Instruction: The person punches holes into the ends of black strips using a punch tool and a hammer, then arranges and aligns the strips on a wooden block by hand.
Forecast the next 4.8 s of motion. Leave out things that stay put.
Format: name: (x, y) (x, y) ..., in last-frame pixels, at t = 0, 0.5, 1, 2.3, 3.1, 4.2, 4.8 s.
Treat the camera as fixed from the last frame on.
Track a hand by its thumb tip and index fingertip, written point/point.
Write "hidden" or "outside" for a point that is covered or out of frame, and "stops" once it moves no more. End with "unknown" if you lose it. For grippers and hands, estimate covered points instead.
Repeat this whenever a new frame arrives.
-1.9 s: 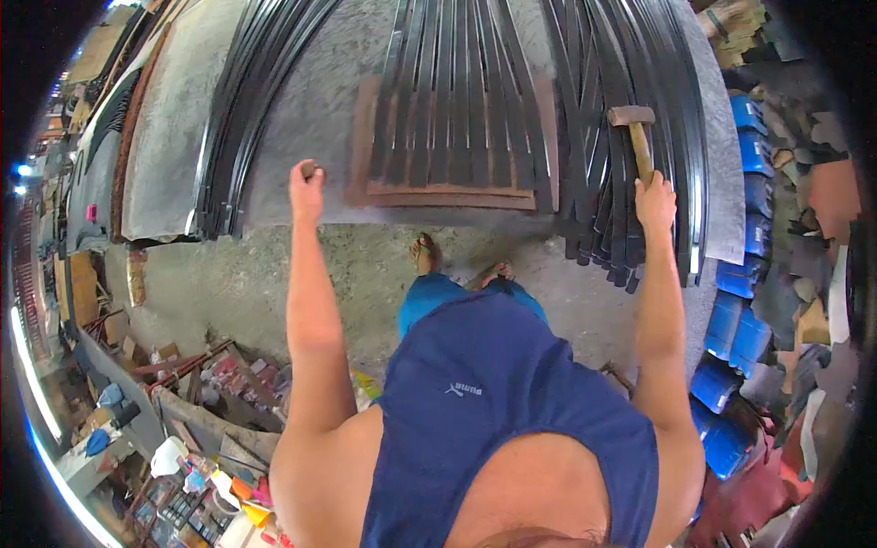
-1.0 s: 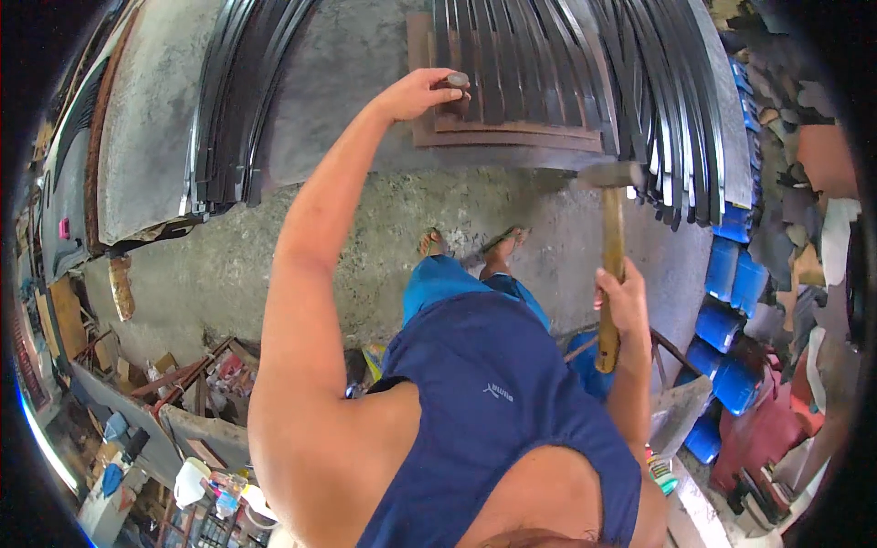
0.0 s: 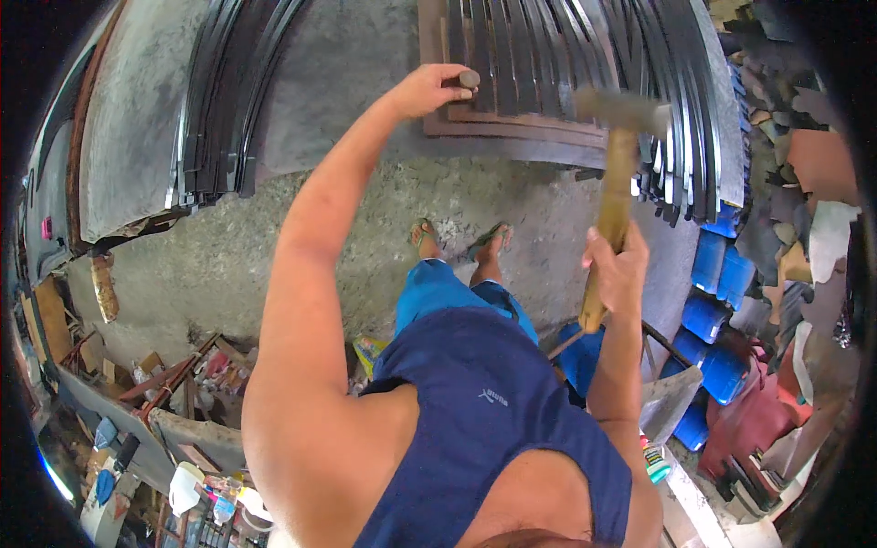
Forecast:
wooden-handled hammer: (615, 192) (510, 153) (595, 220) (805, 247) (595, 252) (561, 191) (782, 196)
metal punch tool: (466, 82) (462, 97) (491, 85) (508, 95) (519, 84) (527, 102) (537, 91)
left hand: (468, 94)/(477, 85) (472, 105)/(484, 88) (496, 99)/(501, 93) (510, 110)/(515, 100) (525, 99)/(530, 90) (530, 122)/(537, 107) (539, 104)/(543, 95)
right hand: (595, 232)/(599, 225) (515, 199)/(531, 190) (585, 271)/(593, 264) (750, 227)/(751, 215) (591, 289)/(596, 294) (562, 228)/(573, 225) (746, 224)/(744, 209)

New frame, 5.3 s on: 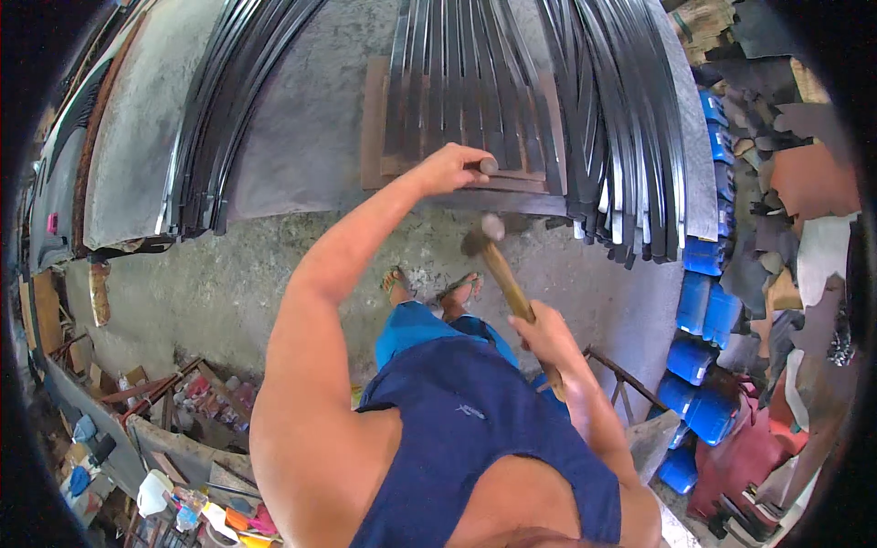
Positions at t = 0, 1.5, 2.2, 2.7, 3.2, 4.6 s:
wooden-handled hammer: (508, 281) (688, 213) (528, 322) (567, 319) (563, 307) (646, 234)
metal punch tool: (485, 167) (444, 152) (491, 136) (503, 139) (501, 143) (516, 139)
left hand: (480, 182)/(493, 168) (446, 166)/(456, 151) (493, 157)/(501, 147) (499, 152)/(503, 145) (498, 156)/(507, 145) (514, 153)/(518, 142)
right hand: (512, 322)/(521, 322) (636, 207)/(635, 181) (525, 354)/(531, 357) (564, 347)/(568, 353) (561, 335)/(567, 341) (636, 276)/(636, 274)

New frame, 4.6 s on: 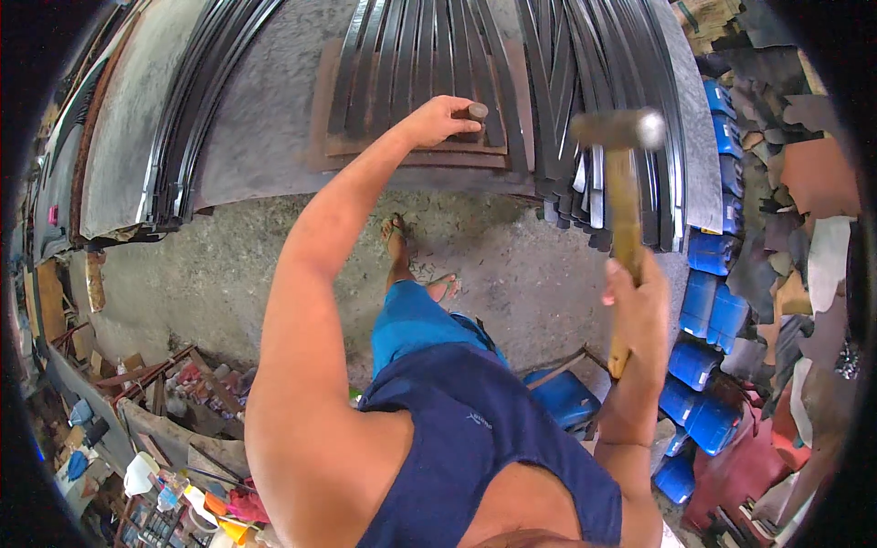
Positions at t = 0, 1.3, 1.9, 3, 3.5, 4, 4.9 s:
wooden-handled hammer: (623, 212) (679, 178) (525, 274) (624, 153) stops
metal punch tool: (476, 112) (501, 118) (506, 143) (274, 127) stops
bunch of black strips: (414, 58) (414, 58) (414, 58) (423, 50) (413, 32) (388, 55) (419, 11)
left hand: (478, 129)/(485, 118) (502, 133)/(508, 126) (503, 159)/(510, 148) (361, 97)/(337, 85) (369, 93)/(341, 90) (371, 51)/(352, 57) (438, 42)/(417, 33)
right hand: (612, 264)/(614, 263) (655, 233)/(653, 226) (529, 306)/(538, 310) (611, 184)/(634, 185) (469, 47)/(481, 41) (421, 34)/(432, 38) (407, 24)/(404, 36)

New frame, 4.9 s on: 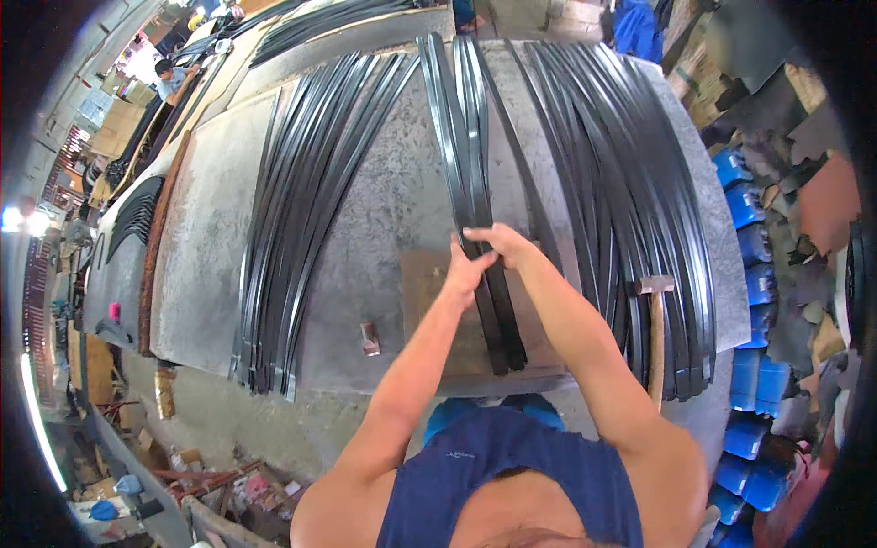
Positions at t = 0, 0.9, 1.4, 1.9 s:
bunch of black strips: (470, 199) (555, 320) (682, 221) (651, 196)
left hand: (497, 252)/(475, 235) (490, 209)/(537, 205) (611, 15)/(584, 33) (402, 468)/(406, 457)
right hand: (467, 232)/(464, 239) (583, 534)/(600, 516) (692, 429)/(699, 413) (657, 273)/(653, 264)

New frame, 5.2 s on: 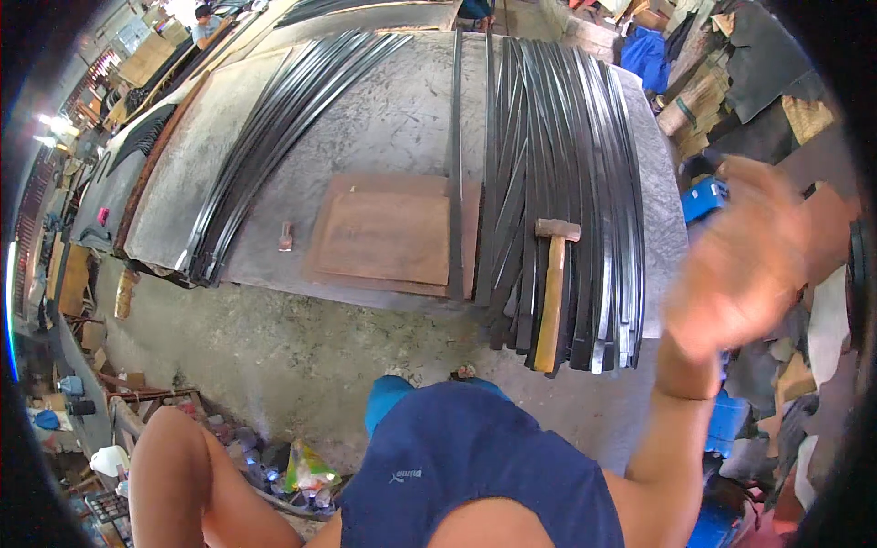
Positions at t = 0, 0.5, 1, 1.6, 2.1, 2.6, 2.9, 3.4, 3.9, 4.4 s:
single black strip: (456, 151) (466, 141) (384, 126) (375, 172) (395, 104) (379, 117) stops
bunch of black strips: (281, 144) (281, 144) (281, 144) (281, 144) (281, 144) (281, 144) (281, 144) (281, 144) (284, 158) (276, 163)
right hand: (660, 221)/(687, 192) (475, 264)/(491, 254) (384, 260)/(387, 270) (419, 107)/(417, 106) (446, 20)/(456, 22) (385, 223)/(393, 210) (371, 218)/(381, 193) (276, 224)/(284, 228) (266, 216)/(277, 215) (269, 194)/(265, 198)

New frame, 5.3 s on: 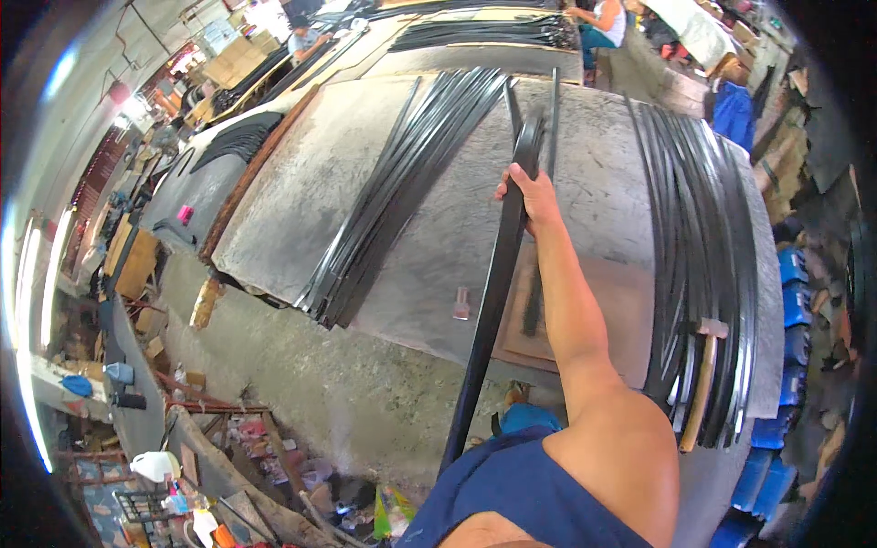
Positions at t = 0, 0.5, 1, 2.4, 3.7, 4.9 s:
bunch of black strips: (504, 260) (575, 222) (560, 205) (584, 238) (555, 226) (562, 247)
left hand: (413, 499)/(398, 487) (468, 483)/(464, 471) (579, 323)/(574, 326) (548, 352)/(552, 313) (566, 365)/(566, 322) (597, 376)/(603, 337)
right hand: (511, 164)/(511, 174) (613, 75)/(624, 80) (597, 264)/(597, 277) (586, 297)/(609, 288) (591, 294)/(604, 282) (611, 324)/(620, 306)

